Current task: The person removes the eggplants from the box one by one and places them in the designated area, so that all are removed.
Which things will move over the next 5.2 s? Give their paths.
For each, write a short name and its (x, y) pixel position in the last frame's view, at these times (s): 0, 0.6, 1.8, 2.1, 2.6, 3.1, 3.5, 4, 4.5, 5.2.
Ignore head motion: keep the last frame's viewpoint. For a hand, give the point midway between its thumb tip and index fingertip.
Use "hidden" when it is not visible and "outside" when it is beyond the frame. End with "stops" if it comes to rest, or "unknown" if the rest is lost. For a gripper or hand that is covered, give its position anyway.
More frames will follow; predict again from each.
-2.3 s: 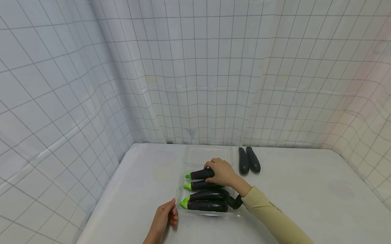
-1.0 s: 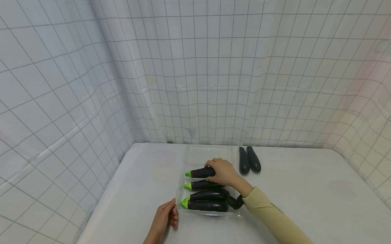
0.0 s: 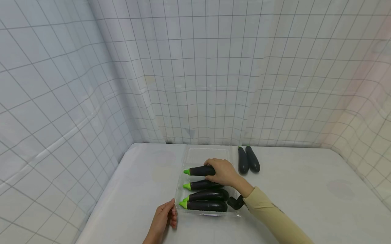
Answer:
dark purple eggplant with green stem: (206, 171) (206, 170) (205, 165) (206, 163) (207, 161) (210, 159) (212, 156) (215, 154) (219, 152) (227, 152)
right hand: (199, 171) (199, 170) (198, 166) (199, 165) (199, 161) (202, 159) (204, 157) (208, 155) (211, 154) (219, 153)

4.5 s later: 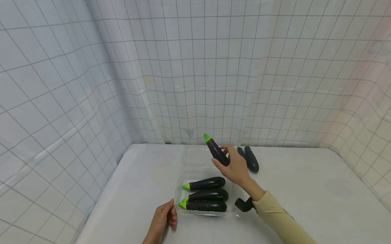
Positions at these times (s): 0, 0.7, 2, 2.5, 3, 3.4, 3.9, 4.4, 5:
dark purple eggplant with green stem: (218, 152) (226, 152) (245, 149) (249, 149) (255, 148) (259, 150) (261, 151) stops
right hand: (210, 154) (218, 153) (237, 149) (242, 149) (247, 148) (251, 149) (254, 150) stops

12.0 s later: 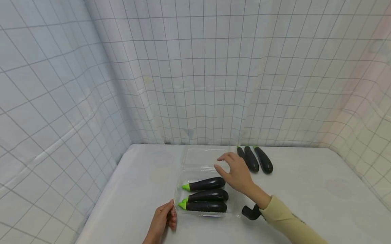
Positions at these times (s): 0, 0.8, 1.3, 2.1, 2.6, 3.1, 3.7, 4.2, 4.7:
right hand: (210, 163) (198, 187) (196, 193) (195, 198) (195, 201) (196, 204) stops

